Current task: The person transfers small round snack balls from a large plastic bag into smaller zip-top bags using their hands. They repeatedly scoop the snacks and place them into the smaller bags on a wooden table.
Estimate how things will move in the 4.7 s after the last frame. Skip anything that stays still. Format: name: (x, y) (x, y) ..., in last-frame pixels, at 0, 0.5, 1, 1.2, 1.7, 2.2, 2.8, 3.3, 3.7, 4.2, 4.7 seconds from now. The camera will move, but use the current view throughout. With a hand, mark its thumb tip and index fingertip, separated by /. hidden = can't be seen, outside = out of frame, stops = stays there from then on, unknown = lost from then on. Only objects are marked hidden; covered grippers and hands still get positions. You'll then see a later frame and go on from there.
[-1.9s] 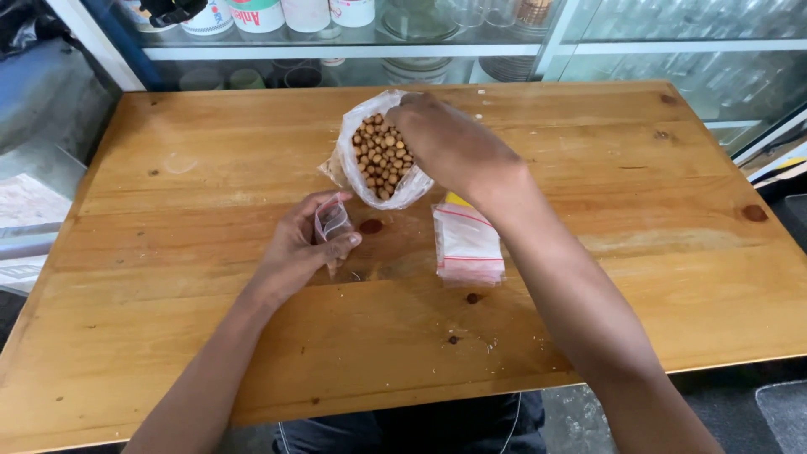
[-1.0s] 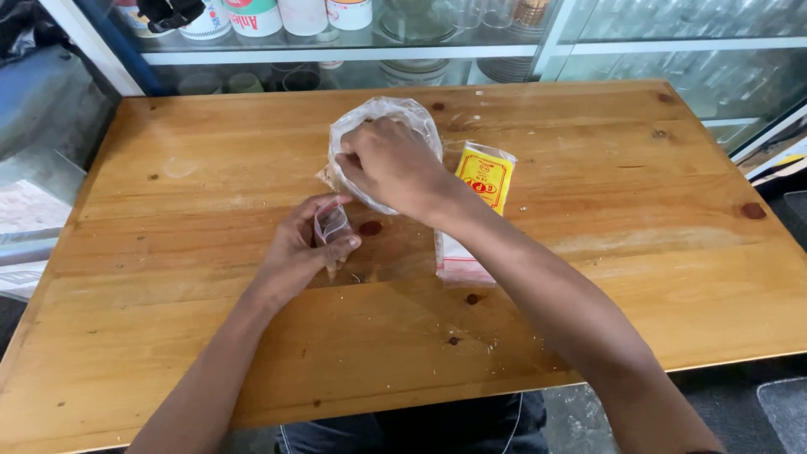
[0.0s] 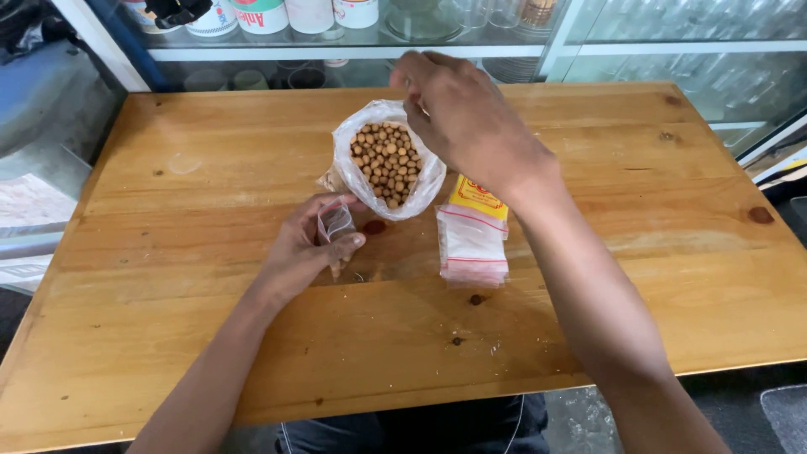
left hand: (360, 240)/(357, 201) (367, 240)/(358, 198) (365, 241)/(356, 199) (362, 241)/(355, 202) (361, 241)/(358, 203) (364, 244)/(356, 204) (360, 243)/(354, 201) (360, 243)/(352, 201) (360, 244)/(351, 199) (330, 236)/(351, 200) (331, 224)/(348, 197)
right hand: (416, 97)/(400, 88) (381, 136)/(365, 150) (382, 165)/(362, 163) (379, 165)/(363, 162) (407, 71)/(426, 95) (379, 172)/(374, 168) (395, 158)/(401, 157) (376, 168)/(375, 168) (328, 199)/(318, 201) (386, 166)/(381, 172) (382, 195)/(372, 172)

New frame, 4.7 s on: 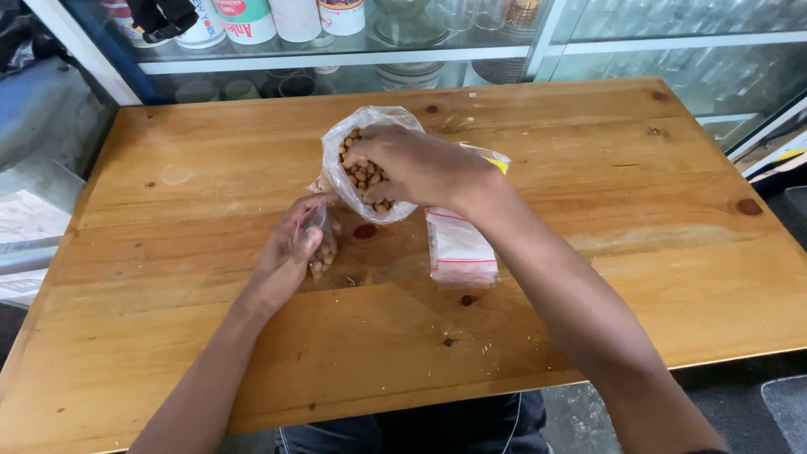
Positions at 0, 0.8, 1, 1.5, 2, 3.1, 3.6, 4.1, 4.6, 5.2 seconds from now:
left hand: (315, 225)/(334, 199) (314, 241)/(317, 200) (338, 239)/(327, 203) (328, 232)/(326, 201) (315, 236)/(325, 192) (326, 253)/(325, 196) (329, 253)/(325, 198) (330, 251)/(328, 196) (335, 246)/(330, 194) (334, 239)/(335, 198)
right hand: (366, 196)/(355, 173) (382, 157)/(367, 159) (382, 162)/(372, 164) (382, 153)/(376, 162) (373, 174)/(370, 172) (357, 182)/(345, 181) (377, 154)/(361, 159) (384, 192)/(357, 166) (377, 125)/(391, 133) (377, 158)/(364, 166)

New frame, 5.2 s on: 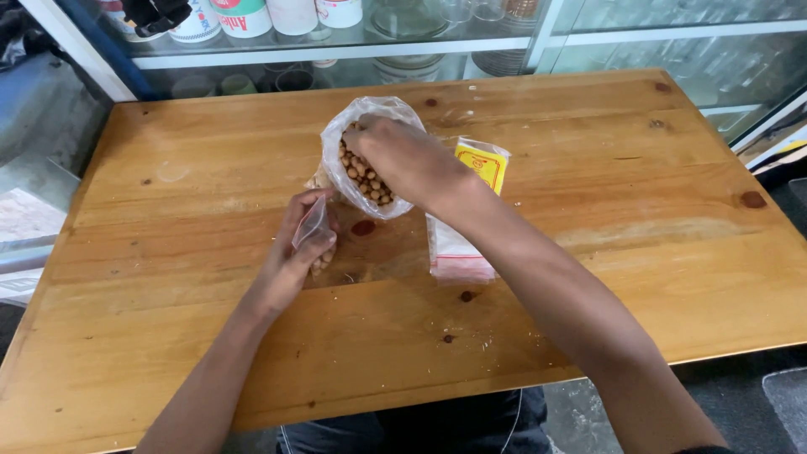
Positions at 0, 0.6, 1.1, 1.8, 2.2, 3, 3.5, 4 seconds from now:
left hand: (332, 238)/(333, 196) (336, 246)/(333, 195) (333, 248)/(329, 195) (335, 247)/(332, 193) (338, 249)/(332, 195) (320, 228)/(328, 195) (323, 228)/(330, 196) (336, 240)/(329, 195)
right hand: (376, 155)/(363, 163) (366, 133)/(403, 157) (369, 143)/(357, 140) (371, 148)/(347, 154) (361, 143)/(349, 144) (360, 178)/(342, 165) (357, 183)/(346, 174) (371, 148)/(364, 153)

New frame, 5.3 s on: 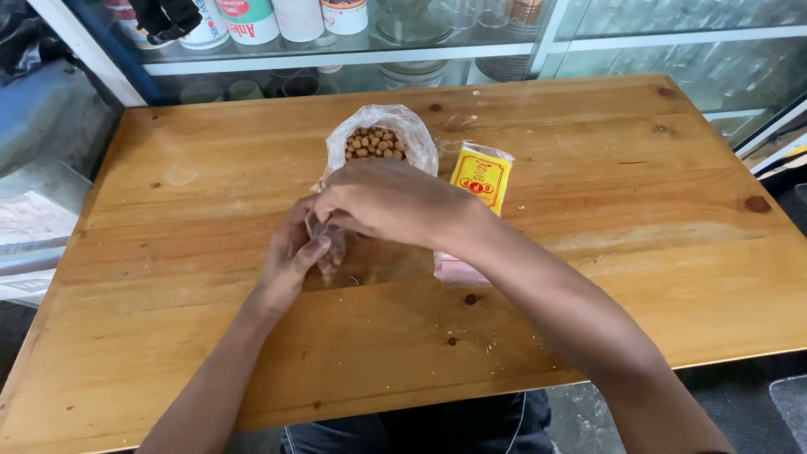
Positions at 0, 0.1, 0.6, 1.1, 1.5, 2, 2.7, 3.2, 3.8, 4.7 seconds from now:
small clear zip-top bag: (328, 243) (332, 242) (324, 225) (335, 225) stops
left hand: (327, 237)/(335, 203) (343, 243)/(342, 206) (340, 235)/(332, 194) (351, 246)/(334, 193) (341, 236)/(331, 197) (344, 238)/(330, 194) stops
right hand: (330, 225)/(334, 232) (332, 216)/(340, 220) (376, 163)/(368, 160) (371, 164)/(358, 166) (384, 142)/(386, 154) (353, 176)/(347, 171) (356, 170)/(355, 170) (336, 203)/(325, 203) (370, 166)/(371, 168) (398, 114)/(383, 113)

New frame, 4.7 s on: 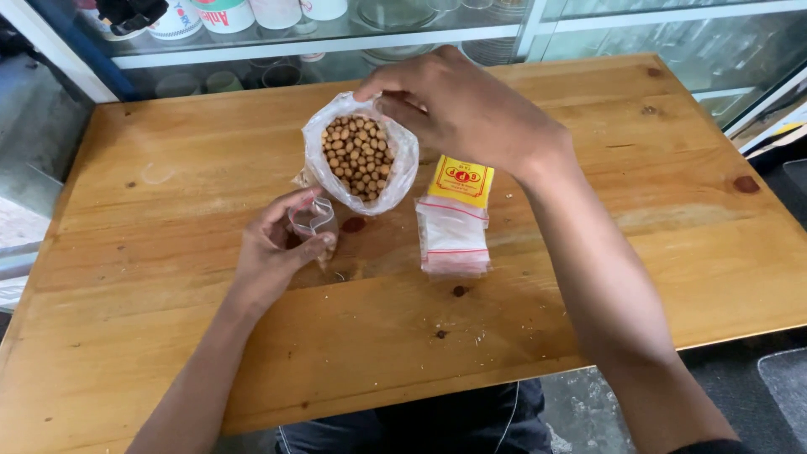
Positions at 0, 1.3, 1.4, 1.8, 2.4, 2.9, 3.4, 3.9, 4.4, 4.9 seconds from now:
right hand: (376, 103)/(361, 102) (350, 145)/(329, 156) (359, 127)/(343, 139) (357, 142)/(338, 149) (358, 180)/(339, 175) (352, 187)/(371, 189) (357, 167)/(375, 179) (354, 154)/(373, 167) (367, 110)/(361, 118) (362, 150)/(350, 160)

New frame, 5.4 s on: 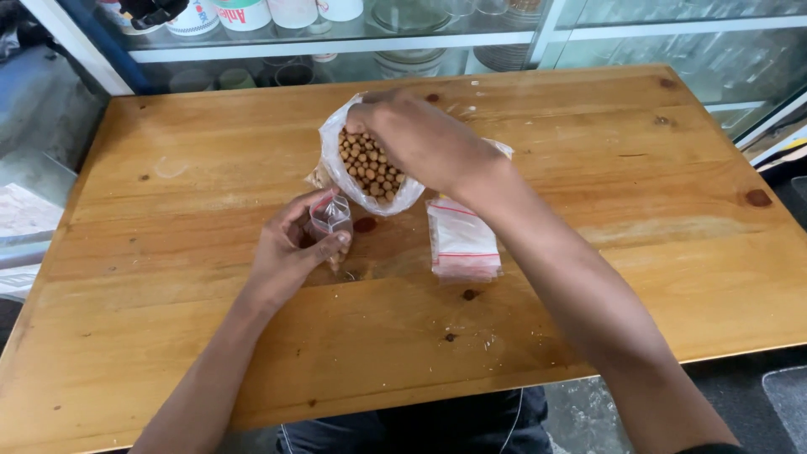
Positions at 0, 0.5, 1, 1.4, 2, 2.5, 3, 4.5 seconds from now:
right hand: (370, 133)/(361, 144) (360, 170)/(354, 176) (362, 162)/(364, 170) (364, 161)/(376, 178) (364, 175)/(367, 172) (363, 158)/(365, 161) (332, 179)/(319, 170) (364, 107)/(381, 116)

